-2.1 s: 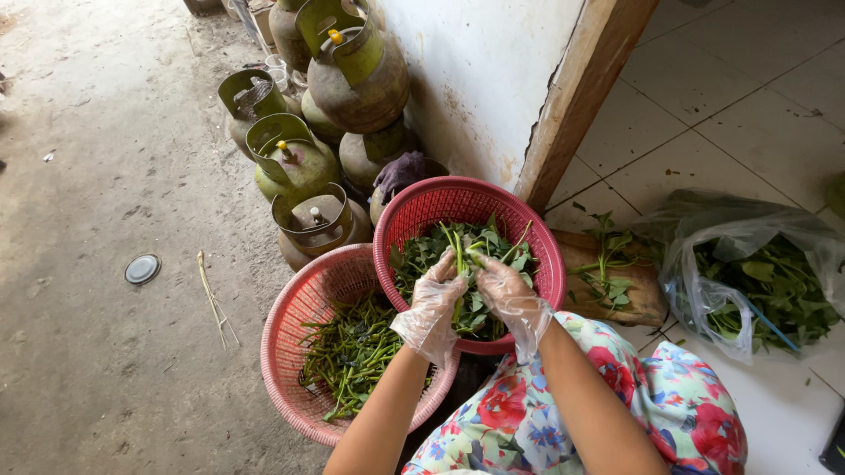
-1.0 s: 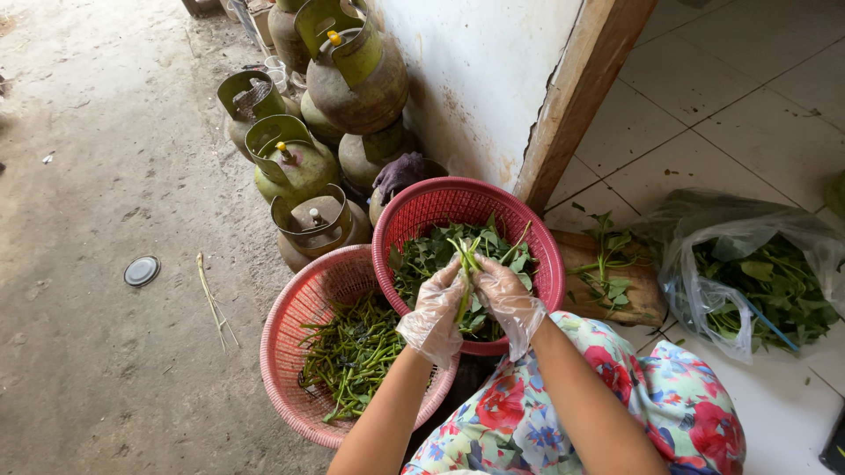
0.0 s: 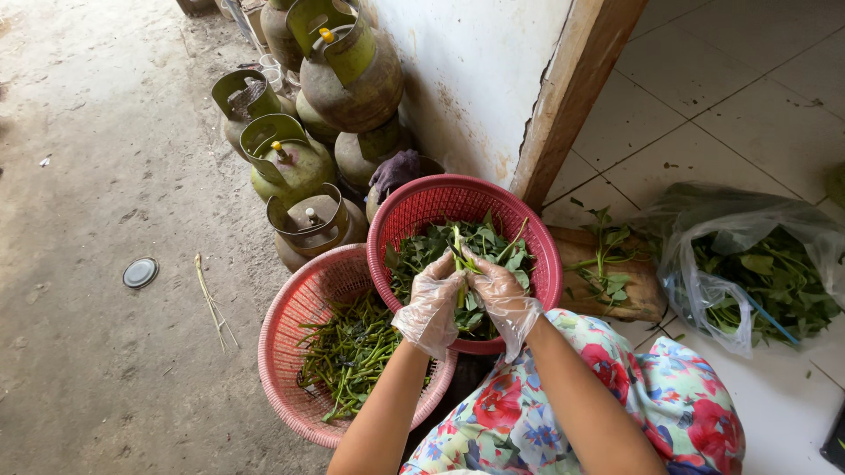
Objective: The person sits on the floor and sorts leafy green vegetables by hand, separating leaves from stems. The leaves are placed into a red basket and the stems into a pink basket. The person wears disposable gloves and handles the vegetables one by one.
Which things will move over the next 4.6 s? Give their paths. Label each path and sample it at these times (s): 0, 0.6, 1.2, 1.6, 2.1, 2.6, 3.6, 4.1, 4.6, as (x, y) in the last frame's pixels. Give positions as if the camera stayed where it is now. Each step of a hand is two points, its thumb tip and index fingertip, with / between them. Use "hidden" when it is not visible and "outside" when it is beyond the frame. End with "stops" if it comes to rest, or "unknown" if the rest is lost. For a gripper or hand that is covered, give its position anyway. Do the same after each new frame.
bunch of green stems: (461, 259) (459, 256) (475, 257) (472, 250) (463, 254) (477, 252) (472, 251) (464, 250) (473, 253)
left hand: (466, 274)/(462, 250) (454, 266)/(455, 253) (473, 287)/(472, 265) (458, 264)/(458, 258) (462, 268)/(460, 248) (478, 287)/(476, 265) (473, 281)/(470, 262) (450, 259)/(451, 251) (466, 270)/(465, 254)
right hand: (466, 276)/(461, 250) (470, 274)/(463, 257) (478, 264)/(472, 249) (483, 258)/(472, 258) (467, 274)/(462, 251) (479, 264)/(477, 247) stops

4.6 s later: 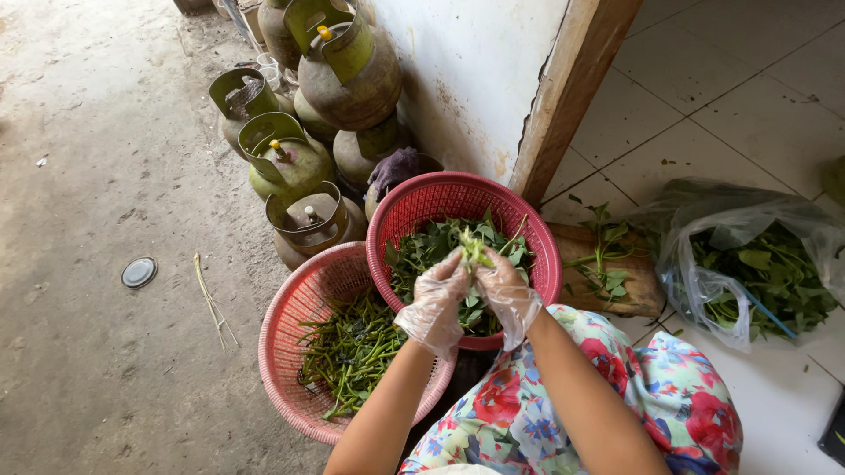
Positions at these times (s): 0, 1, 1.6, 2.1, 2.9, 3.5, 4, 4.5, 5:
bunch of green stems: (473, 251) (462, 254) (462, 255) (461, 258) (460, 267) hidden hidden hidden hidden
short green stem piece: hidden hidden hidden hidden hidden hidden (461, 220) (496, 238) (496, 234)
small knife: hidden hidden hidden hidden hidden (516, 261) (524, 230) (504, 249) (501, 250)
left hand: (466, 267)/(465, 251) (447, 259)/(443, 251) (450, 263)/(447, 246) (451, 264)/(451, 250) (454, 271)/(453, 254) (455, 261)/(457, 251) (469, 232)/(470, 228) (494, 258)/(490, 250) (498, 260)/(497, 252)
right hand: (476, 266)/(474, 246) (471, 277)/(468, 259) (467, 276)/(466, 256) (461, 276)/(455, 256) (480, 278)/(481, 275) (521, 274)/(515, 266) (535, 259)/(524, 236) (512, 270)/(501, 244) (508, 272)/(500, 246)

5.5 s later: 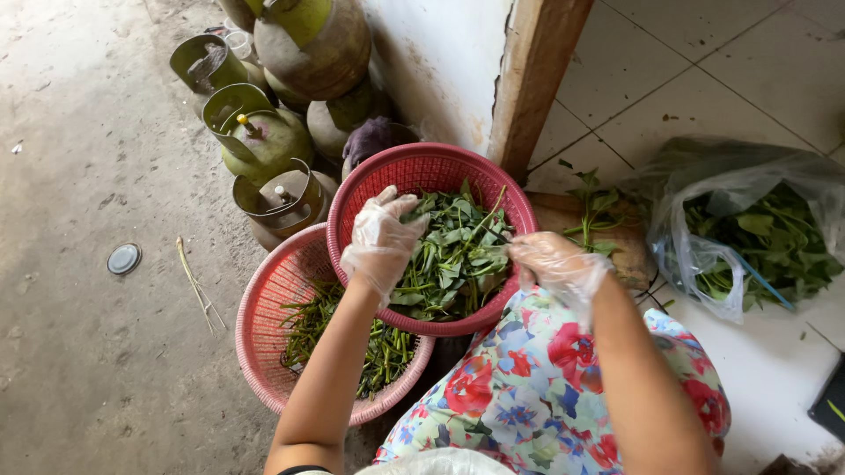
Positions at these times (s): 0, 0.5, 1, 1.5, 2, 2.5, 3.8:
leafy water spinach sprig: (590, 205) (590, 205) (594, 183) (579, 140) (451, 232) (407, 244) (417, 231)
small knife: (592, 214) (759, 202) (778, 191) (613, 189) hidden hidden hidden
left hand: (428, 215)/(416, 196) (611, 227)/(610, 224) (581, 205)/(580, 204) (575, 192)/(574, 181) (394, 294)/(397, 284) (380, 287)/(381, 283) (397, 259)/(399, 241)
right hand: (513, 250)/(509, 246) (763, 221)/(747, 209) (779, 218)/(767, 205) (634, 217)/(609, 191) (453, 273)/(434, 250) (405, 254)/(410, 255) (435, 262)/(428, 236)

